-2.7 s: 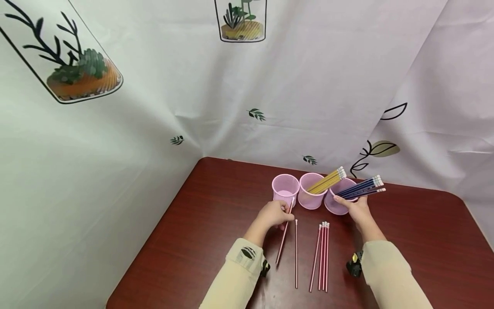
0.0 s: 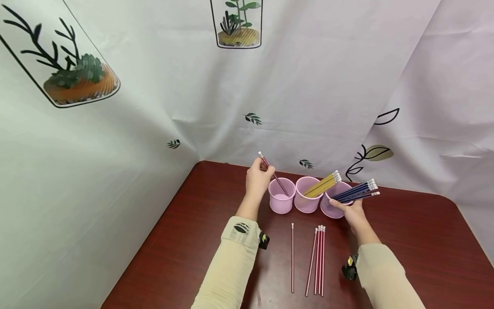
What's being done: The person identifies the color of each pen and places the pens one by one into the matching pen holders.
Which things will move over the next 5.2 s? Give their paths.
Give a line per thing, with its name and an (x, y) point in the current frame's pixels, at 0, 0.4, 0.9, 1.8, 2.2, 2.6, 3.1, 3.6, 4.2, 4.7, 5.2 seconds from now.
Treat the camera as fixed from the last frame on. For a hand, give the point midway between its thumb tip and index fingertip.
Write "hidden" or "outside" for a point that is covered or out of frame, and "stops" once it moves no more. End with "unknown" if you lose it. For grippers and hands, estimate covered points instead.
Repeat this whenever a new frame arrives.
red pencil: (274, 174) (273, 184) (274, 189) (274, 192) stops
red pencil: (293, 257) (293, 257) (293, 257) (293, 257) (293, 257) (293, 257) (292, 258) (290, 256) (285, 250) (285, 247) (287, 241)
left hand: (267, 168) (265, 180) (267, 187) (267, 191) (263, 205) (282, 230) (290, 237) (287, 235) (287, 232) (289, 227) (290, 220)

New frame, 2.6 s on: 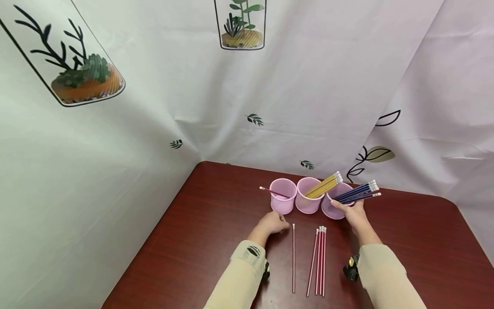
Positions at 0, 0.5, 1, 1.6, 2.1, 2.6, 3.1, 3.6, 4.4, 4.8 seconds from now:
red pencil: (294, 258) (293, 258) (291, 256) (286, 250) (287, 247) (288, 241) (291, 232) (288, 219) (279, 188) (274, 180)
left hand: (283, 230) (292, 237) (289, 235) (288, 232) (290, 227) (292, 220) (293, 210) (286, 194) (268, 174) (263, 171)

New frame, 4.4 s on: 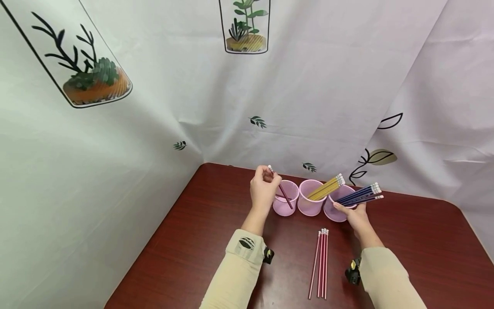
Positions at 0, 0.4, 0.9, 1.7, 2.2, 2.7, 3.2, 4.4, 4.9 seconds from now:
left hand: (271, 175) (266, 172) (272, 179) (274, 194) (274, 195) (274, 199) (269, 202) (313, 256) (313, 255)

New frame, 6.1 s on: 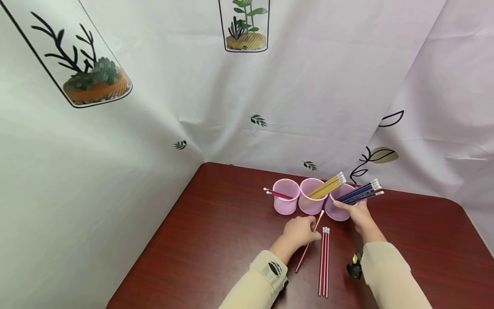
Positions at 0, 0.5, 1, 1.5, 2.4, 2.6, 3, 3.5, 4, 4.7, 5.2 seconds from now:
red pencil: (310, 242) (307, 230) (303, 218) (297, 209) (283, 184) (279, 183) (283, 190) (282, 197) (282, 198) (278, 195) (278, 194)
left hand: (313, 237) (309, 222) (303, 208) (296, 193) (276, 177) (272, 176) (279, 187) (281, 198) (281, 200) (277, 202) (309, 239)

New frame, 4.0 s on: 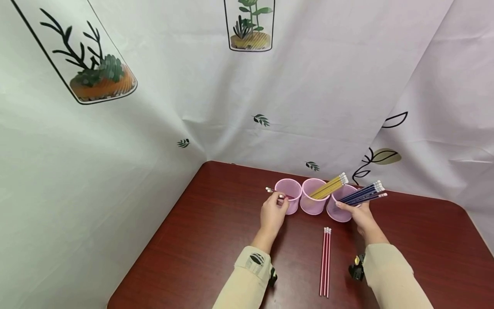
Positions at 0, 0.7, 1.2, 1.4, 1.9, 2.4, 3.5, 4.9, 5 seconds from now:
red pencil: (323, 262) (323, 262) (323, 262) (323, 262) (323, 261) (320, 260) (317, 249) (315, 217) (315, 215)
left hand: (283, 199) (279, 202) (310, 239) (315, 248) (319, 254) (321, 252) (320, 245) (317, 212) (316, 209)

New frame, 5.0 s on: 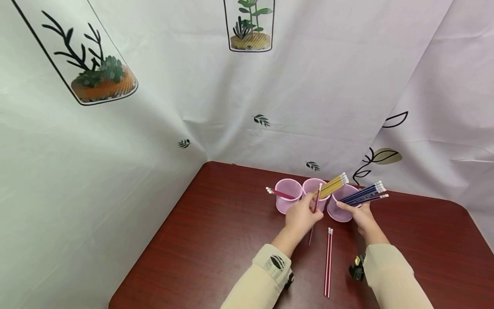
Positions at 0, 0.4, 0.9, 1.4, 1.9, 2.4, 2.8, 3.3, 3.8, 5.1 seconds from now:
red pencil: (315, 215) (310, 203) (303, 185) (294, 184) (291, 195) (289, 199) (284, 196) (280, 193) stops
red pencil: (327, 262) (327, 262) (327, 262) (327, 262) (327, 262) (327, 262) (327, 262) (327, 262) (327, 262) (318, 258)
left hand: (316, 209) (310, 197) (302, 188) (291, 181) (291, 196) (287, 198) (284, 198) (283, 201) (326, 249) (317, 251)

